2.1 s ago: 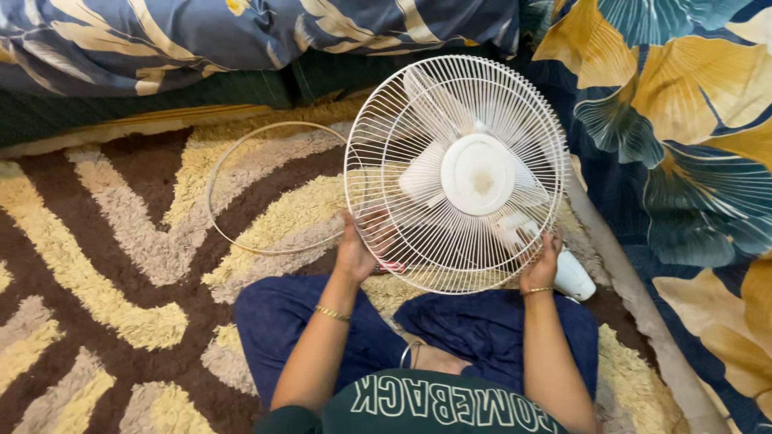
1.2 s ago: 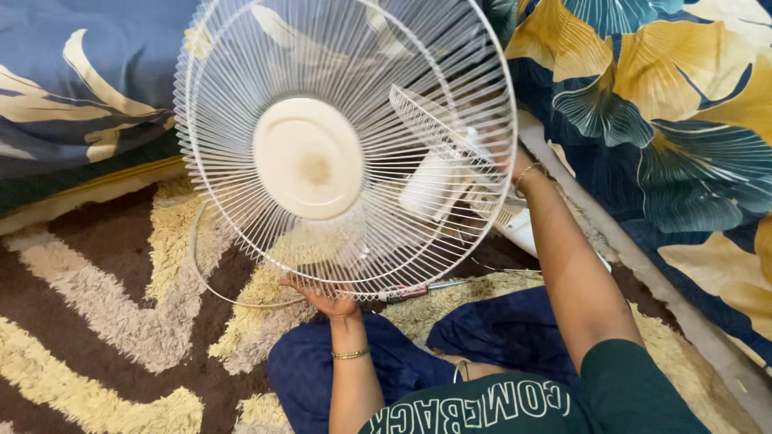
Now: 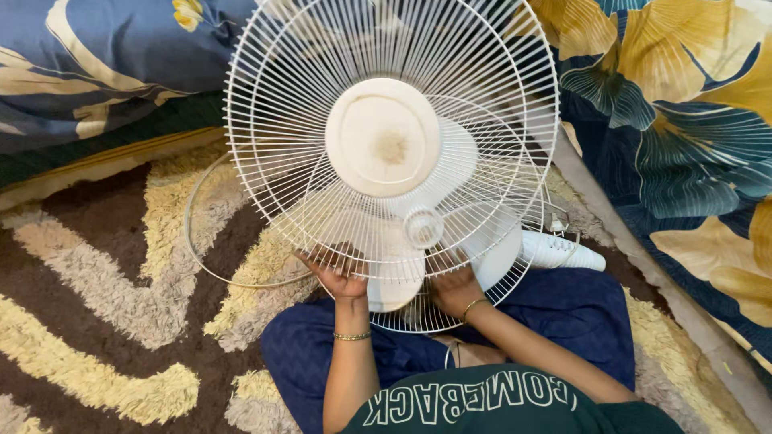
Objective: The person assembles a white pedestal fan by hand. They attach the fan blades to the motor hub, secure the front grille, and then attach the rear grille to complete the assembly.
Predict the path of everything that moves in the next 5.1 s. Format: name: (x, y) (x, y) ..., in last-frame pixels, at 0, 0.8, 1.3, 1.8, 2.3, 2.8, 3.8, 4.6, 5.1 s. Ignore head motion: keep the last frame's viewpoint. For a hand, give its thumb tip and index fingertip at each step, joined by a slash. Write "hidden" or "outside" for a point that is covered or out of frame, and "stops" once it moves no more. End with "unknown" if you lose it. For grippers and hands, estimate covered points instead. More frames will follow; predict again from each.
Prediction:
white wire front grille with round center cap: (386, 130) (386, 135) (386, 133) (410, 142) (429, 157) (430, 181) stops
white fan body with blades and rear grille: (432, 225) (432, 209) (444, 180) (435, 175) (434, 179) (430, 189) (429, 193) stops
left hand: (296, 249)/(323, 245) (293, 256)/(321, 246) (292, 254)/(318, 252) (301, 251)/(329, 248) (309, 249)/(337, 250) (309, 245)/(346, 241) (312, 235)/(319, 211) (315, 235)/(312, 208) (316, 236)/(309, 214)
right hand: (437, 296)/(433, 277) (439, 257)/(435, 224) (450, 241)/(447, 207) (461, 241)/(464, 203) (496, 235)/(489, 216) (562, 212)/(542, 192) (525, 223)/(541, 203) (526, 222)/(533, 209) (532, 219)/(536, 210)

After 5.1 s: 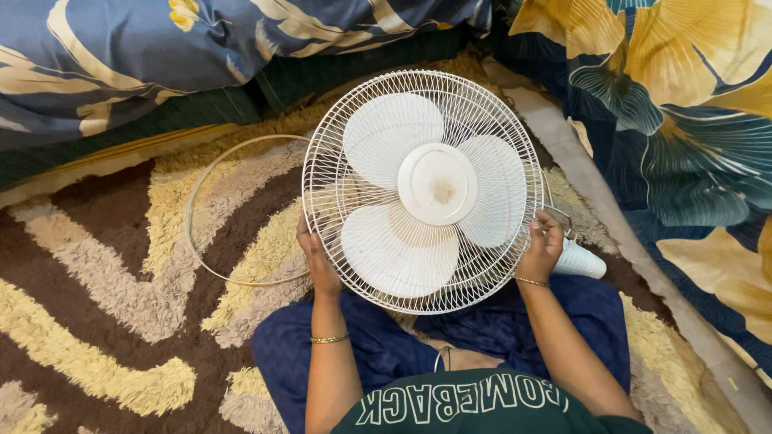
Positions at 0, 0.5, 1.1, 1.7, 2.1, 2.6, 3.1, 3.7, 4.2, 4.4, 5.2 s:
white wire front grille with round center cap: (431, 187) (431, 186) (436, 190) (445, 188) (443, 191) (444, 194) (445, 199) (439, 192) (439, 193) (440, 193) (428, 188)
left hand: (312, 234)/(307, 212) (312, 232)/(307, 211) (314, 232)/(309, 211) (338, 230)/(316, 212) (332, 228)/(313, 211) (333, 227)/(316, 212) (340, 228)/(325, 221) (334, 232)/(318, 219) (331, 229)/(310, 217) (331, 228)/(309, 217) (319, 228)/(323, 216)
right hand: (533, 223)/(538, 214) (525, 221)/(530, 209) (538, 221)/(540, 213) (554, 213)/(553, 203) (543, 211)/(546, 206) (548, 216)/(555, 198) (549, 221)/(544, 198) (545, 205)/(547, 182) (544, 205)/(547, 184) (551, 209)/(544, 193) (550, 207)/(526, 199)

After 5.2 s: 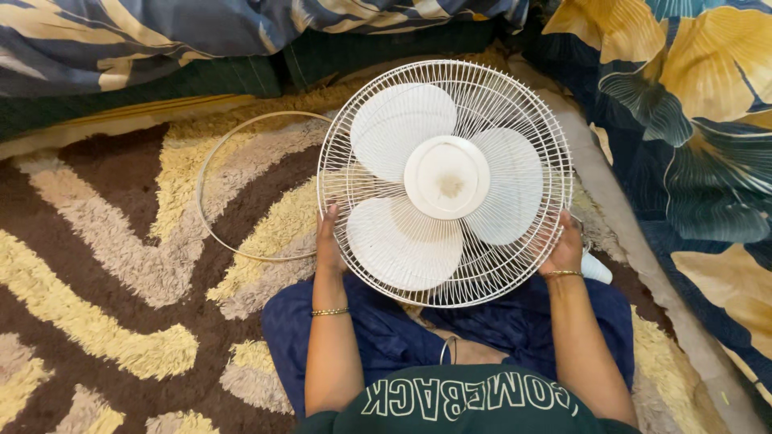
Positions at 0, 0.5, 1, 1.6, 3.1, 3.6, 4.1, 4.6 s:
white wire front grille with round center cap: (446, 180) (465, 184) (477, 182) (495, 184) (496, 194) (490, 188) (480, 195) (477, 201)
white fan body with blades and rear grille: (444, 190) (470, 200) (480, 200) (490, 202) (487, 206) (477, 202) (472, 205) (471, 211)
left hand: (332, 208)/(336, 197) (346, 211)/(368, 206) (355, 209)/(357, 207) (363, 211)/(375, 214) (365, 215)/(387, 204) (359, 209)/(366, 192) (354, 224)/(352, 197) (356, 222)/(346, 202)
right hand: (567, 211)/(542, 201) (584, 211)/(576, 193) (597, 215)/(584, 199) (617, 217)/(591, 204) (597, 226)/(590, 209) (587, 219)/(577, 210) (595, 216)/(580, 200) (591, 218)/(576, 198)

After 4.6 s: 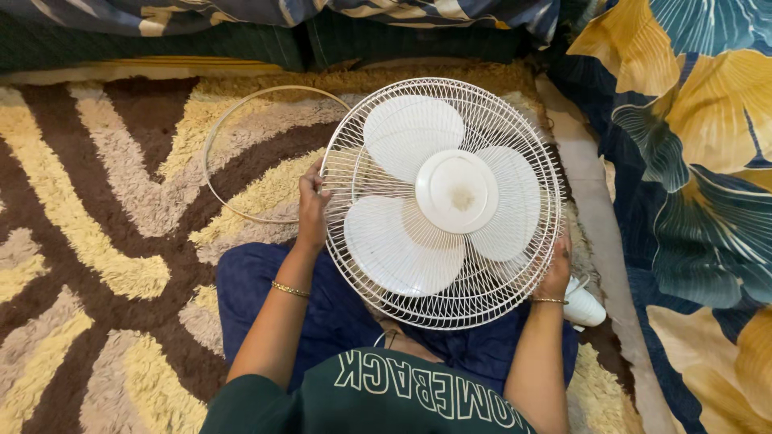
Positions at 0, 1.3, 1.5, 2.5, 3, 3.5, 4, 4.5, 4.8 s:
white wire front grille with round center cap: (450, 197) (432, 212) (432, 214) (428, 229) (429, 229) (428, 229) (432, 196) (443, 174) (437, 178)
white fan body with blades and rear grille: (443, 205) (429, 219) (428, 220) (424, 227) (425, 227) (426, 227) (430, 208) (437, 189) (432, 193)
left hand: (327, 192)/(325, 172) (299, 195)/(301, 194) (298, 200)/(297, 202) (289, 229)/(289, 230) (297, 225)/(293, 223) (318, 221)/(301, 192) (319, 182)/(313, 167) (337, 143)/(330, 137) (332, 148)/(320, 133)
right hand: (562, 236)/(554, 214) (559, 237)/(554, 217) (556, 240)/(557, 220) (549, 268)/(558, 222) (534, 259)/(556, 226) (522, 251)/(555, 223) (525, 210)/(555, 188) (558, 220)/(561, 197) (553, 225)/(558, 195)

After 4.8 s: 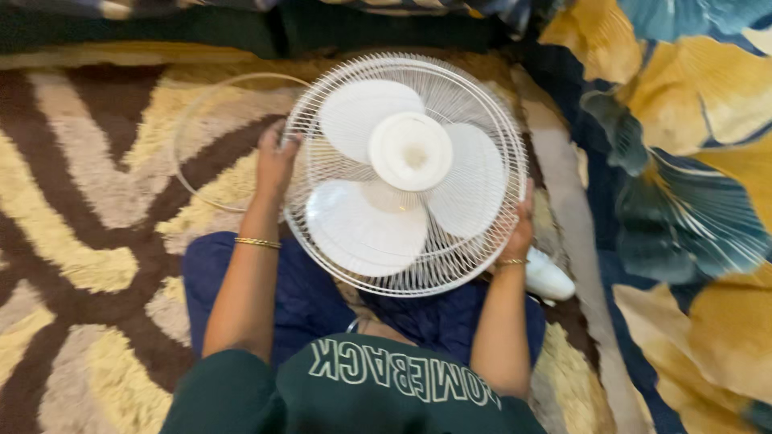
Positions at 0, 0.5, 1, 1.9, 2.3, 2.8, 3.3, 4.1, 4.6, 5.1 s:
white wire front grille with round center cap: (408, 163) (406, 158) (396, 149) (408, 155) (408, 154) (425, 153) (422, 156) (421, 156) (411, 154) (394, 149)
white fan body with blades and rear grille: (403, 178) (403, 174) (397, 166) (410, 169) (411, 168) (419, 169) (418, 171) (415, 171) (404, 168) (388, 163)
thin cream plastic rim ring: (251, 142) (251, 142) (251, 142) (251, 142) (251, 142) (251, 142) (251, 142) (251, 142) (250, 137) (250, 121)
left hand: (300, 133)/(288, 119) (374, 166)/(363, 132) (360, 152)/(350, 122) (311, 135)/(297, 117) (278, 157)/(279, 146) (298, 147)/(296, 131) (298, 148)/(295, 134) (261, 149)/(264, 142) (251, 192)/(240, 202) (241, 179)/(233, 184)
right hand: (521, 207)/(527, 179) (524, 201)/(527, 174) (516, 197)/(521, 172) (525, 200)/(523, 193) (540, 204)/(526, 196) (544, 203)/(533, 196) (536, 203)/(529, 200) (548, 204)/(546, 196) (549, 215)/(549, 208) (546, 238)/(561, 235)

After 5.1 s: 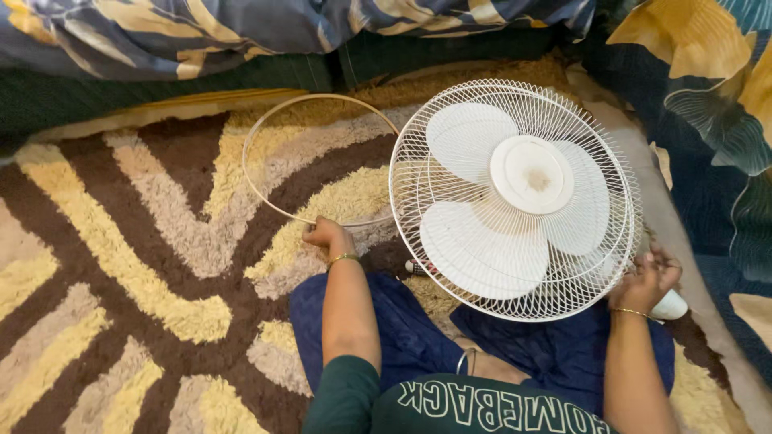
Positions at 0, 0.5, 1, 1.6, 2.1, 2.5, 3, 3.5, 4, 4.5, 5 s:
thin cream plastic rim ring: (322, 160) (268, 132) (170, 109) (545, 142) (534, 182) (521, 187) (534, 204) (499, 204) stops
left hand: (314, 216)/(306, 222) (249, 216)/(280, 210) (211, 241)/(231, 247) (397, 195)/(407, 221) (388, 196)/(393, 185) (396, 198)/(390, 180) (451, 230)/(433, 218) (417, 222)/(392, 182) (393, 219)/(378, 191) (385, 218)/(376, 195) (387, 217)/(377, 194)
right hand: (649, 254)/(665, 249) (718, 263)/(745, 260) (702, 223)/(710, 219) (707, 227)/(718, 201) (696, 238)/(713, 214) (666, 234)/(675, 216) (648, 252)/(638, 241) (620, 241)/(614, 230) (631, 234)/(601, 222) (633, 233)/(600, 218) (634, 237)/(606, 221)

